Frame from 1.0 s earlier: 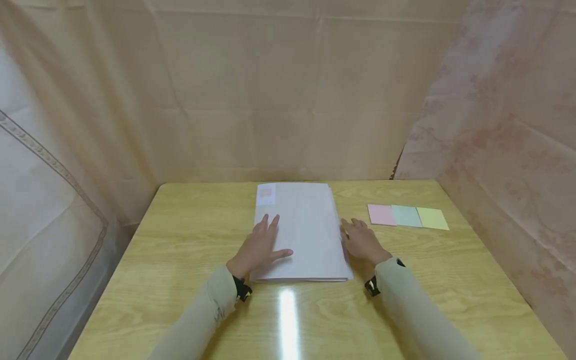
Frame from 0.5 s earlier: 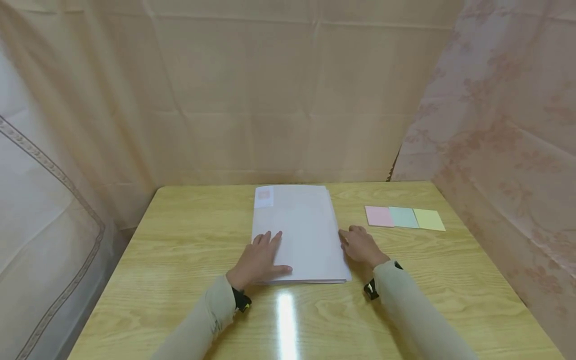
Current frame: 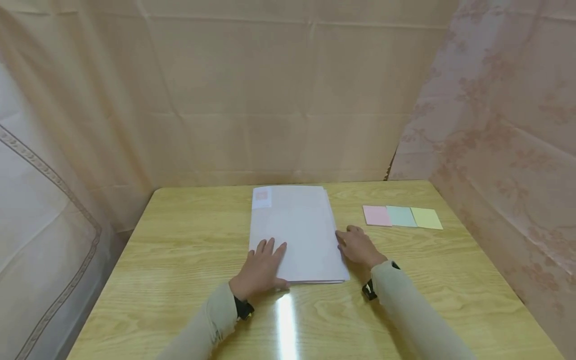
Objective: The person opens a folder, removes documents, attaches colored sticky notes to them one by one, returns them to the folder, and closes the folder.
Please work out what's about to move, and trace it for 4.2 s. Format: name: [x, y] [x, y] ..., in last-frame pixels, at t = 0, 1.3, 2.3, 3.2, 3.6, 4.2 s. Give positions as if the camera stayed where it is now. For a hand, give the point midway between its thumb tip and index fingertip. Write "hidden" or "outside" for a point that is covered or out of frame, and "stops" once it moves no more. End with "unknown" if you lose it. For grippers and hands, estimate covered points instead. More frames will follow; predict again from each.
white folder with metal clip: [295, 233] [292, 225] [265, 220] [246, 228] [242, 229] [243, 235]
left hand: [289, 266] [277, 262] [254, 248] [194, 234] [163, 237] [167, 260]
right hand: [338, 239] [336, 233] [319, 246] [320, 246] unknown

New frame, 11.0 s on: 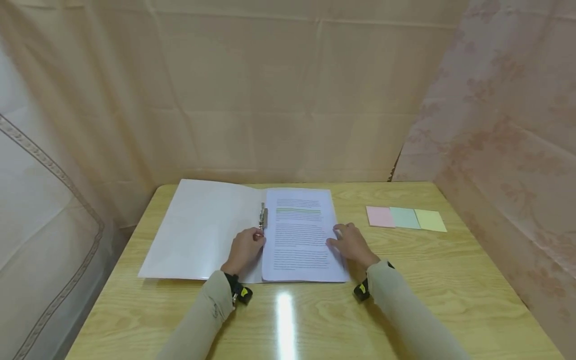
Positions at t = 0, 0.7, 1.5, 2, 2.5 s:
stack of printed documents: [302, 234] [305, 235] [307, 240] [312, 239] [313, 240]
left hand: [265, 237] [270, 241] [271, 242] [275, 241] [249, 231]
right hand: [331, 234] [332, 232] [340, 232] [341, 234] [344, 236]

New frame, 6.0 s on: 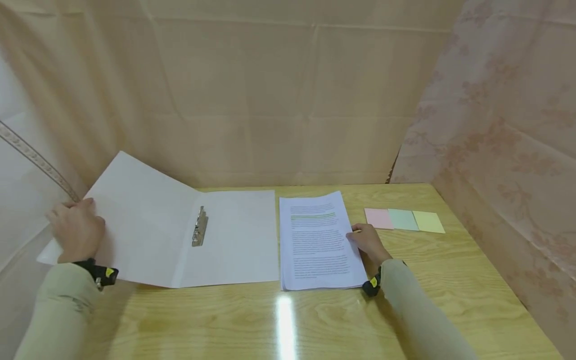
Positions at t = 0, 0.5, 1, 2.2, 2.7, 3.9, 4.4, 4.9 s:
left hand: [91, 209] [88, 210] [96, 206] [177, 212] [207, 215] [260, 232] [279, 239] [286, 246]
right hand: [350, 232] [351, 233] [351, 231] [342, 236] [338, 244] stops

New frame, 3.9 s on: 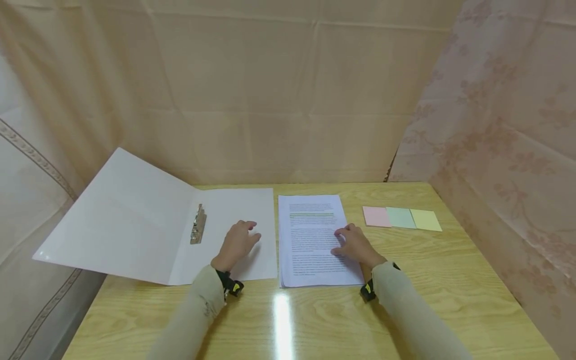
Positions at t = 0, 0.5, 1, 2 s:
left hand: [259, 230] [278, 237] [285, 244] [285, 247]
right hand: [333, 243] [334, 243] [335, 242] [355, 222]

